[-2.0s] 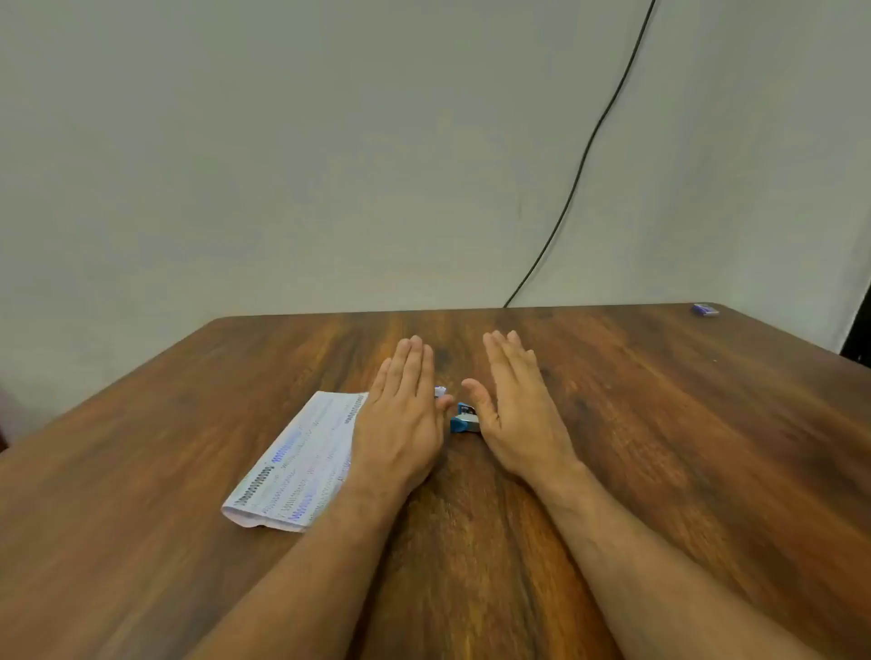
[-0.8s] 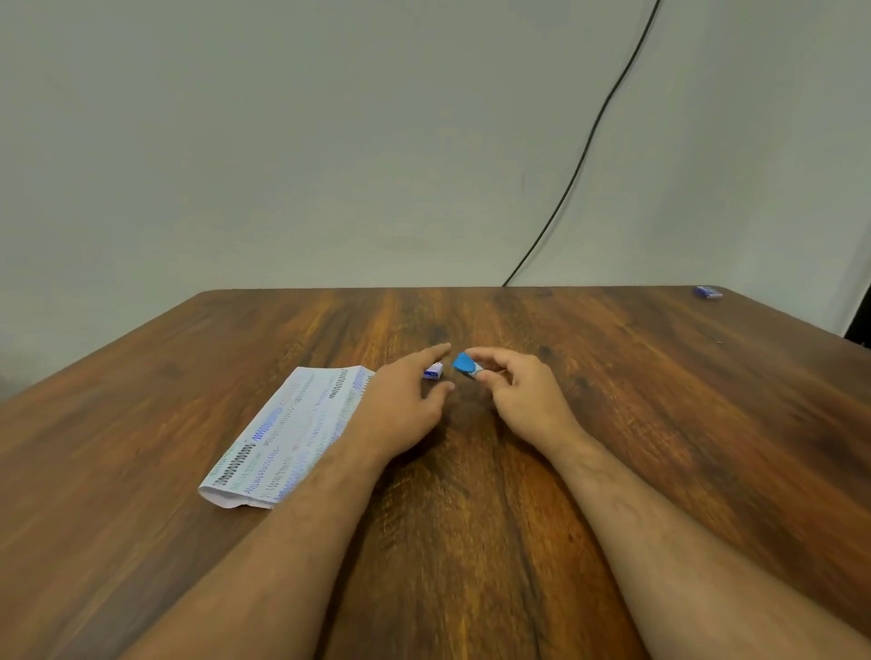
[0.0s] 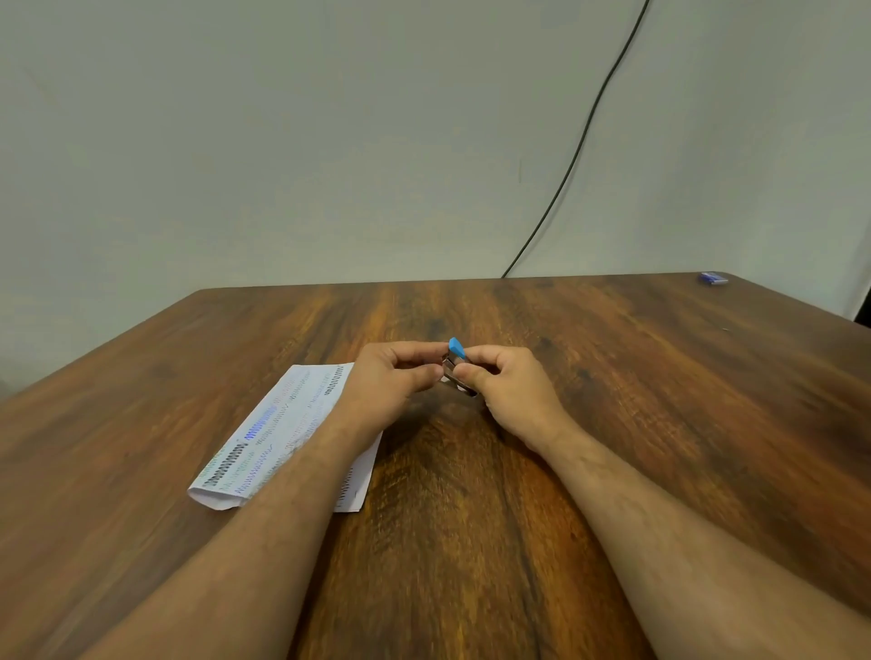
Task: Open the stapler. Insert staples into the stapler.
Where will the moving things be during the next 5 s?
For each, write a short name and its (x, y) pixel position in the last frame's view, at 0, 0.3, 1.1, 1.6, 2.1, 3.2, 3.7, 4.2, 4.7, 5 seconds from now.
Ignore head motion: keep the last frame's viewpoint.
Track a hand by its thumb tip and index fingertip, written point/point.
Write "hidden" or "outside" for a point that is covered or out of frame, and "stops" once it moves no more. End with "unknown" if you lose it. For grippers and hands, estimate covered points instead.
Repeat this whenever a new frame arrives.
small blue metal stapler: (457, 369) (475, 372) (464, 379) (457, 379) (467, 389) (474, 388) (466, 391) (471, 386) (465, 387) (463, 391)
left hand: (436, 370)/(449, 345) (434, 382)/(455, 355) (454, 356)/(457, 331) (450, 358)/(451, 346) (426, 365)/(432, 361) (421, 389)/(422, 380) (428, 394)/(428, 386) (437, 395)/(441, 387) (447, 405)/(447, 392) (442, 398)/(445, 389)
right hand: (457, 363)/(446, 352) (478, 346)/(464, 344) (465, 357)/(460, 333) (455, 365)/(450, 339) (476, 348)/(485, 311) (516, 370)/(506, 377) (489, 373)/(474, 375) (444, 376)/(452, 383) (466, 384)/(450, 382) (485, 383)/(458, 387)

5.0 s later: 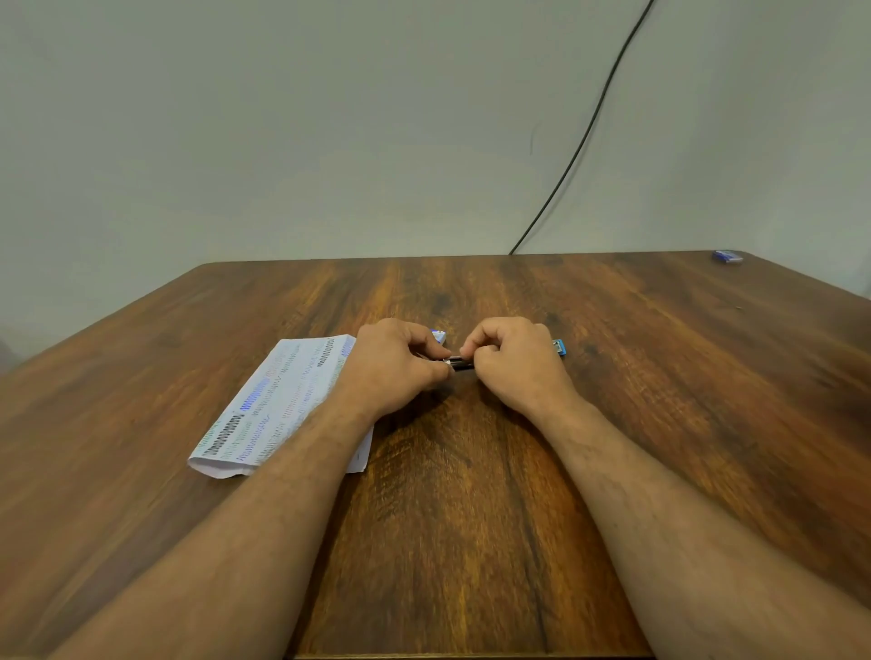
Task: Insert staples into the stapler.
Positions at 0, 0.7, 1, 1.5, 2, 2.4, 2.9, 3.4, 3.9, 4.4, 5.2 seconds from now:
small blue metal stapler: (468, 363) (472, 359) (475, 362) (474, 364) (472, 362) (475, 361) (471, 363) (474, 353) (469, 344) (464, 356) (469, 365)
left hand: (446, 370)/(450, 362) (438, 358)/(439, 352) (435, 359)/(443, 349) (436, 360)/(444, 346) (436, 356)/(442, 344) (435, 358)/(440, 346) (433, 366)/(435, 356) (440, 364)/(450, 337) (442, 346)/(445, 331) (433, 336)/(436, 337) (438, 341)/(448, 325)
right hand: (490, 355)/(463, 359) (504, 348)/(474, 343) (492, 356)/(441, 342) (494, 362)/(442, 350) (499, 357)/(460, 355) (499, 347)/(462, 342) (491, 357)/(479, 355) (476, 339)/(471, 342) (478, 332)/(474, 326) (469, 341)/(473, 342) (476, 341)/(460, 313)

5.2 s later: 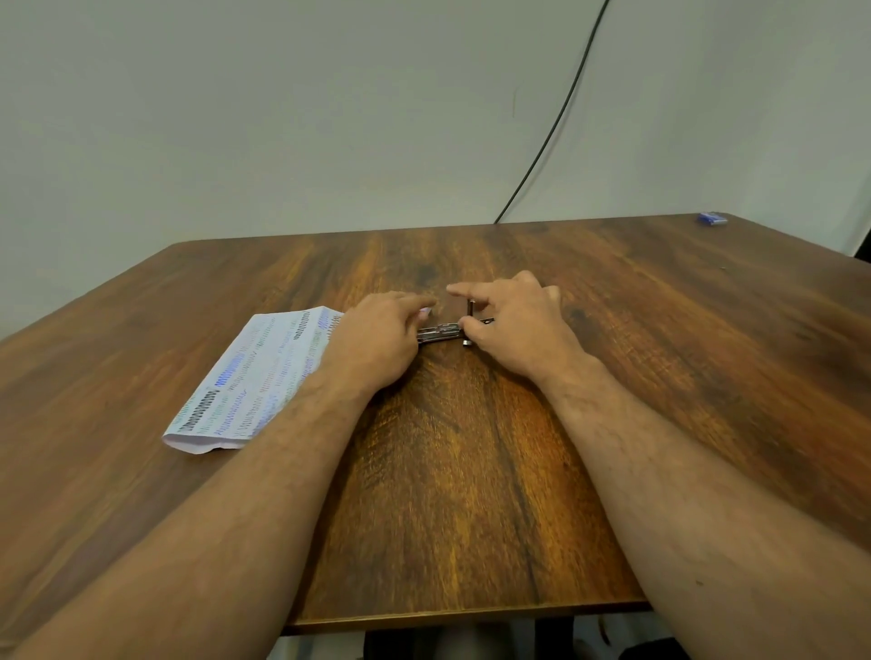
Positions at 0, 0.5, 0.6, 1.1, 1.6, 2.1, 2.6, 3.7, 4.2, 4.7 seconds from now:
blue and white staple box: (423, 314) (412, 322) (409, 322) (397, 294) (423, 294) (436, 302) (447, 305) (435, 299) (428, 297) (419, 297)
left hand: (422, 309)/(432, 293) (406, 318)/(417, 291) (395, 328)/(419, 296) (403, 298)/(415, 281) (438, 306)/(433, 284) (402, 316)/(442, 290) (420, 319)/(452, 292) (422, 274)/(422, 288) (432, 285)/(430, 289) (419, 286)/(414, 287)
right hand: (460, 308)/(444, 280) (476, 327)/(454, 329) (470, 331)/(456, 333) (454, 311)/(448, 313) (471, 311)/(459, 317) (457, 281)/(477, 322) (464, 290)/(482, 321) (458, 291)/(470, 319) (453, 319)/(458, 337) (452, 325)/(454, 341)

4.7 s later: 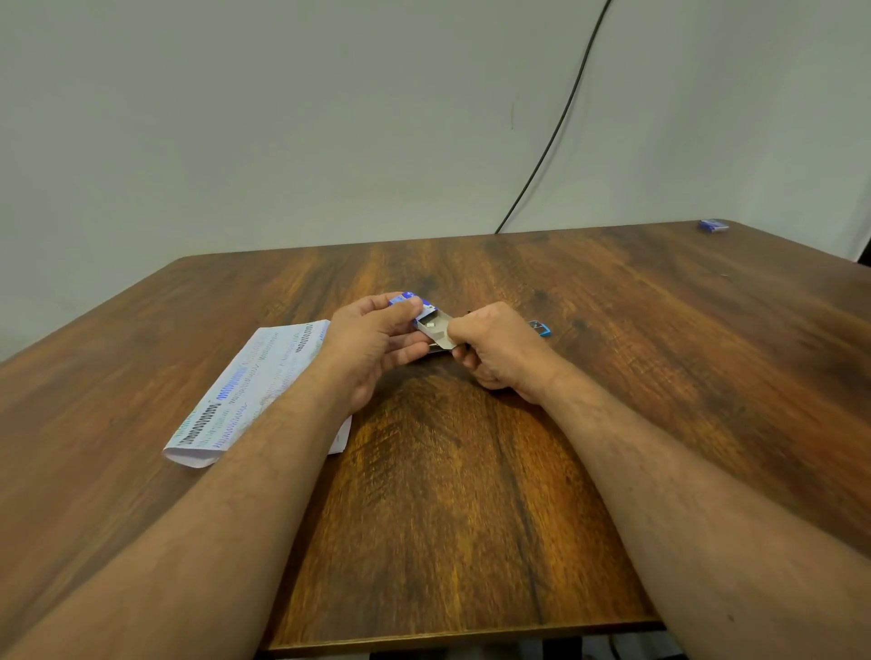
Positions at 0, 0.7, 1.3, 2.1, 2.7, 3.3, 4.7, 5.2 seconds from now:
blue and white staple box: (421, 312) (422, 317) (420, 315) (425, 332) stops
left hand: (421, 300)/(416, 300) (423, 307)/(401, 300) (422, 310)/(403, 297) (427, 331)/(426, 324) (427, 334)/(428, 330) (427, 337)/(427, 331) (433, 337)/(436, 333) (431, 337)/(434, 334)
right hand: (454, 338)/(456, 354) (475, 305)/(467, 293) (460, 311)/(452, 309) (445, 339)/(430, 340) (448, 345)/(427, 350) (451, 354)/(429, 353) (453, 338)/(432, 337) (452, 337)/(433, 339)

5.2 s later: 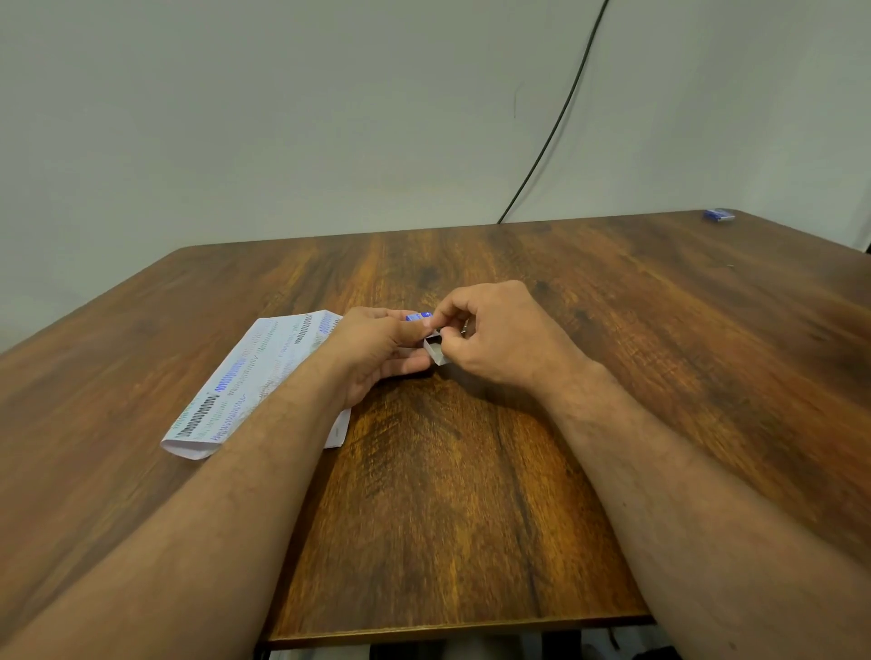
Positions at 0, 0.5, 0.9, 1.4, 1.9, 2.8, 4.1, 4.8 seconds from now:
blue and white staple box: (426, 329) (424, 332) (425, 329) (413, 315) (410, 316) (407, 314) (400, 315) (398, 312)
left hand: (430, 329)/(433, 326) (430, 329)/(428, 327) (427, 322)/(415, 311) (412, 305)/(407, 289) (415, 308)/(392, 296) (407, 313)/(411, 297) (414, 341)/(404, 296) (426, 315)/(388, 294)
right hand: (451, 329)/(432, 330) (448, 334)/(427, 333) (462, 314)/(451, 314) (482, 311)/(462, 324) (493, 314)/(482, 322) (433, 325)/(444, 305) (432, 319)/(428, 320) (487, 309)/(468, 320)

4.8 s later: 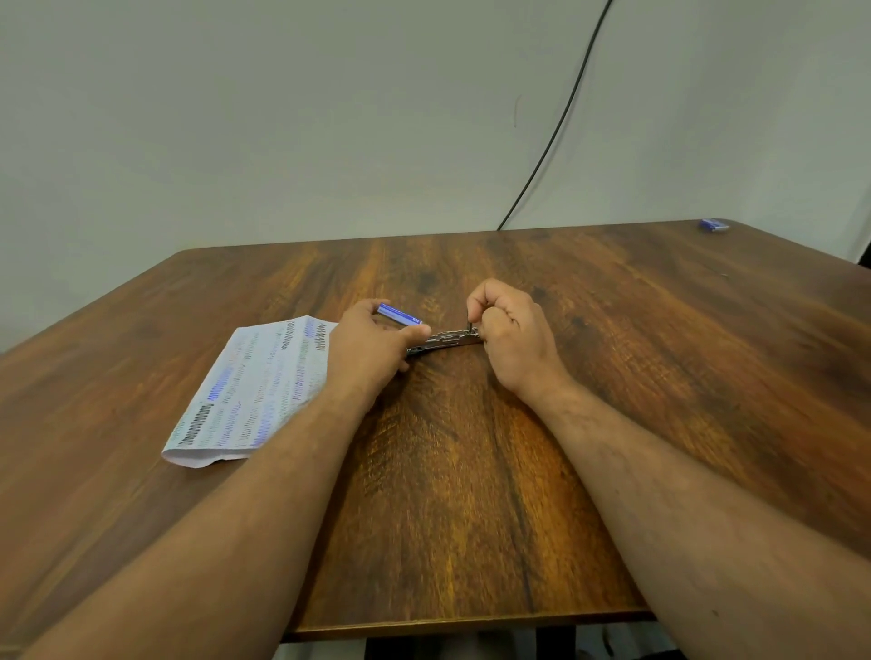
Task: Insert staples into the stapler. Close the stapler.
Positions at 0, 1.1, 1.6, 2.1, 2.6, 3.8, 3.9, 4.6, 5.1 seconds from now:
left hand: (428, 320)/(390, 298) (462, 320)/(456, 316) (482, 331)/(477, 319) (472, 329)/(469, 321) (451, 319)/(454, 313) (440, 306)/(440, 304) (442, 305)/(440, 305) (427, 306)/(441, 323) (419, 304)/(434, 305)
right hand: (487, 315)/(469, 326) (507, 321)/(482, 297) (474, 320)/(465, 289) (462, 322)/(444, 292) (471, 305)/(452, 294) (453, 311)/(444, 303) (453, 312)/(444, 302) (447, 315)/(437, 306) (447, 312)/(445, 314)

